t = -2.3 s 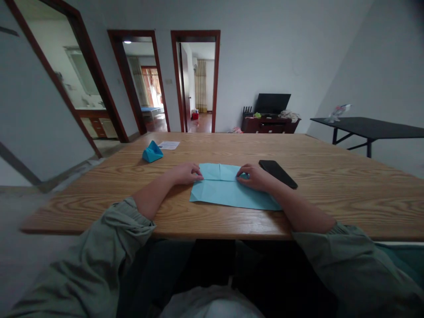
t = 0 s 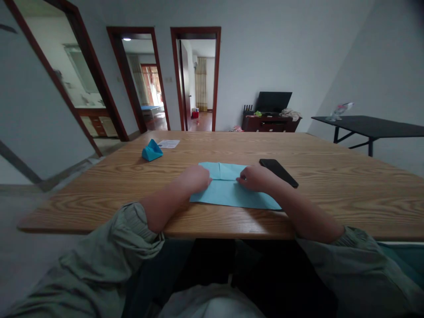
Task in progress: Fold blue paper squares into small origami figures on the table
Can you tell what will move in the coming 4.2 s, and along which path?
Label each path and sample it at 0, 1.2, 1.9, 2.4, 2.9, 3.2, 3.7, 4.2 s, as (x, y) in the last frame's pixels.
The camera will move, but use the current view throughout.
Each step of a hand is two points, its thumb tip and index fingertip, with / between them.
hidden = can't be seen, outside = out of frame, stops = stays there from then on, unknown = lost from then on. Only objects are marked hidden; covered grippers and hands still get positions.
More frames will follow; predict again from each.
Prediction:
left hand: (212, 182)/(205, 183) (206, 184)/(204, 173) (203, 181)/(200, 177) (198, 182)/(197, 174) (200, 182)/(198, 176) (200, 181)/(199, 177) (205, 175)/(205, 166) (207, 172)/(207, 170)
right hand: (237, 180)/(244, 183) (235, 182)/(234, 173) (239, 180)/(240, 176) (239, 184)/(241, 181) (241, 182)/(242, 172) (241, 182)/(242, 176) (238, 176)/(236, 170) (234, 176)/(233, 172)

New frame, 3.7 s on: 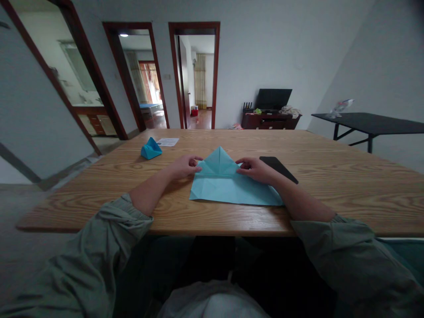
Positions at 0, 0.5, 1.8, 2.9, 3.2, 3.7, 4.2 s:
light blue origami paper boat: (219, 163) (215, 167) (218, 149) (222, 156) stops
left hand: (203, 170)/(203, 162) (206, 167)/(205, 166) (225, 154)/(219, 147) (223, 156)/(221, 144) (225, 158)/(221, 143) (221, 159)/(224, 151) (213, 155)/(218, 143)
right hand: (237, 171)/(235, 165) (233, 171)/(232, 168) (220, 161)/(215, 150) (220, 162)/(217, 147) (220, 163)/(215, 148) (220, 163)/(215, 150) (227, 158)/(222, 154)

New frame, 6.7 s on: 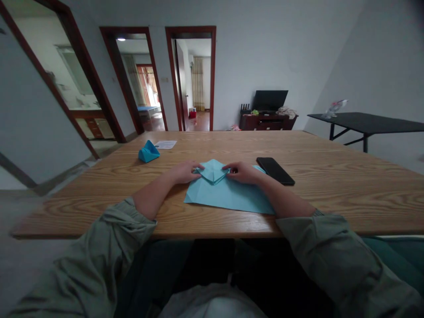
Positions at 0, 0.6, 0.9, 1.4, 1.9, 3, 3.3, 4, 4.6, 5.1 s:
light blue origami paper boat: (213, 171) (213, 171) (215, 174) (215, 173) (216, 173) (209, 157) (212, 168) (216, 170) (214, 172) (211, 174)
left hand: (201, 177)/(203, 171) (204, 174)/(205, 175) (204, 171)/(207, 169) (208, 174)/(210, 169) (217, 180)/(219, 171) (208, 154)/(202, 149) (206, 170)/(206, 163) (208, 171)/(203, 177) (210, 176)/(211, 173) (214, 185)/(210, 172)
right hand: (227, 177)/(222, 170) (223, 176)/(223, 172) (223, 169)/(229, 177) (224, 171)/(219, 165) (224, 170)/(221, 167) (224, 167)/(214, 160) (228, 176)/(218, 172) (224, 166)/(222, 163) (221, 174)/(216, 171) (214, 183)/(212, 171)

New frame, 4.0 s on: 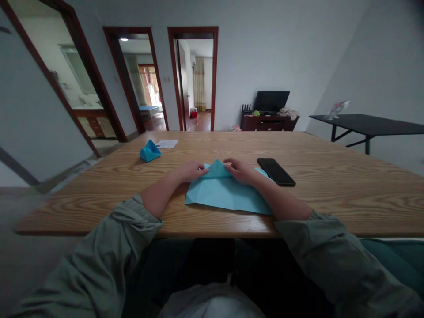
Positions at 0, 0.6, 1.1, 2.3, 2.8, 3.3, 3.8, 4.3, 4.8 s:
light blue origami paper boat: (217, 170) (215, 172) (212, 174) (220, 157) (219, 159) (218, 164) stops
left hand: (209, 171)/(204, 177) (211, 176)/(212, 173) (214, 185)/(211, 172) (223, 158)/(222, 150) (219, 160)/(220, 147) (214, 161)/(221, 152) (215, 163)/(217, 154) (218, 168)/(214, 151) (220, 176)/(218, 171)
right hand: (225, 166)/(223, 163) (222, 174)/(217, 171) (215, 183)/(213, 171) (220, 163)/(214, 156) (220, 163)/(219, 149) (225, 163)/(220, 152) (228, 166)/(218, 157) (224, 168)/(221, 153) (220, 173)/(222, 172)

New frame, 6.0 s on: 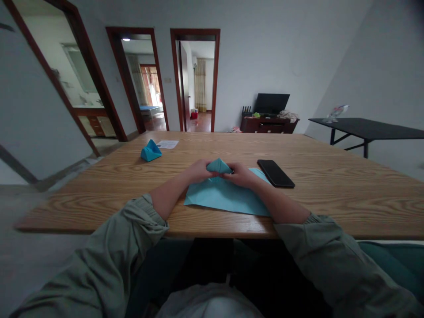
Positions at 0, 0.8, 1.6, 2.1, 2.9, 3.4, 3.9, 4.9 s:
light blue origami paper boat: (219, 167) (219, 173) (220, 176) (219, 175) (218, 173) (217, 174) (218, 173) (219, 166)
left hand: (219, 175)/(219, 171) (218, 170)/(218, 167) (206, 174)/(212, 175) (208, 176)/(208, 174) (205, 175)/(207, 174) (204, 175)/(207, 173) (208, 176)/(212, 175) (206, 169)/(205, 168)
right hand: (221, 175)/(219, 173) (223, 169)/(224, 169) (232, 174)/(232, 174) (231, 172)/(237, 176) (233, 173)/(226, 169) (232, 174)/(227, 175) (227, 177)/(221, 172) (228, 166)/(225, 154)

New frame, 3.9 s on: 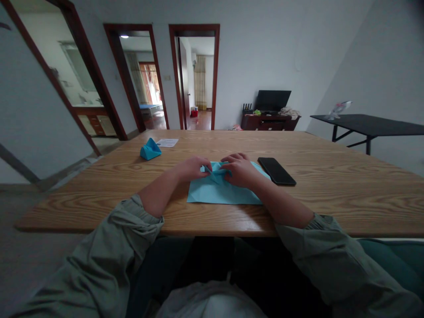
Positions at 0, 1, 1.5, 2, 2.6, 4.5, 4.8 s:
light blue origami paper boat: (217, 172) (218, 165) (182, 149) (176, 149) (168, 149) stops
left hand: (208, 175)/(211, 173) (206, 168)/(205, 167) (180, 155)/(177, 153) unknown
right hand: (227, 175)/(221, 171) (227, 164)/(225, 153) (235, 161)/(232, 153) (235, 163)/(232, 155) (245, 155)/(245, 153) unknown

